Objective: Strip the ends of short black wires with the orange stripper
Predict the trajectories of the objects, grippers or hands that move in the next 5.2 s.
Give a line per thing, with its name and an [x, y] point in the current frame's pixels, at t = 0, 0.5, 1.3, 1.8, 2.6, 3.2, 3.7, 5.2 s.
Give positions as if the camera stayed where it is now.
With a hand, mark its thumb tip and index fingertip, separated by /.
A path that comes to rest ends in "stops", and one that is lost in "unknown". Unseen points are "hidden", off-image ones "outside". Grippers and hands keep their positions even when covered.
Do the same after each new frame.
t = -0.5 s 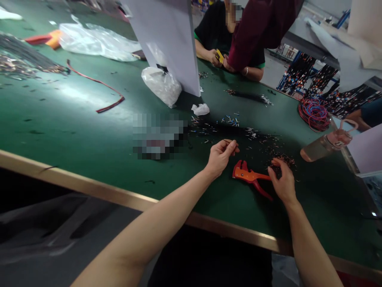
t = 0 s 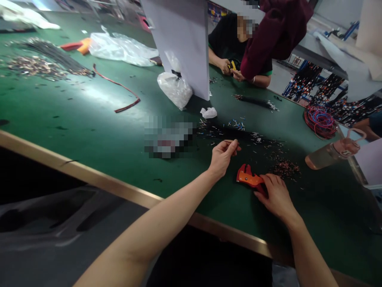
orange wire stripper: [252, 181] [285, 167] [270, 165] [263, 160] [263, 161] [260, 163] [263, 163] [255, 168]
short black wire: [231, 143] [236, 145] [244, 152] [243, 151] [245, 154] [246, 155] [238, 146] [236, 145]
left hand: [239, 141]/[236, 146] [243, 143]/[240, 148] [253, 153]/[250, 160] [252, 152]/[250, 158] [254, 156]/[253, 164] [255, 157]/[252, 165] [245, 144]/[244, 151] [244, 143]/[241, 153]
right hand: [257, 190]/[258, 177] [279, 178]/[274, 170] [257, 180]/[257, 171] [250, 175]/[249, 172] [253, 173]/[250, 176] [255, 173]/[253, 182] [257, 175]/[250, 175] [250, 184]/[247, 185]

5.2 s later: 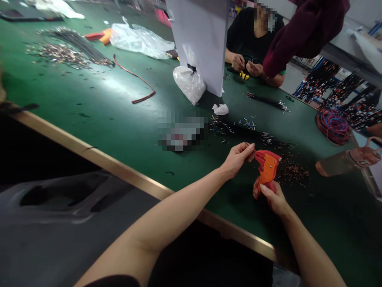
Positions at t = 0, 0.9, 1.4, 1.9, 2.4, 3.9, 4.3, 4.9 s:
orange wire stripper: [267, 171] [266, 172] [273, 164] [263, 171] [268, 171] [271, 170] [273, 171] [269, 172]
short black wire: [249, 145] [249, 145] [244, 140] [254, 154] [263, 165] [239, 138] [245, 141] [249, 145]
left hand: [258, 144]/[253, 154] [257, 144]/[252, 154] [252, 138]/[249, 149] [263, 155]/[259, 162] [270, 170]/[265, 176] [246, 136]/[244, 145] [253, 140]/[249, 150] [256, 145]/[253, 154]
right hand: [260, 186]/[256, 186] [258, 186]/[257, 190] [265, 176]/[271, 165] [263, 176]/[264, 166] [266, 178]/[260, 179] [262, 185]/[258, 176] [264, 184]/[260, 174] [261, 185]/[257, 175]

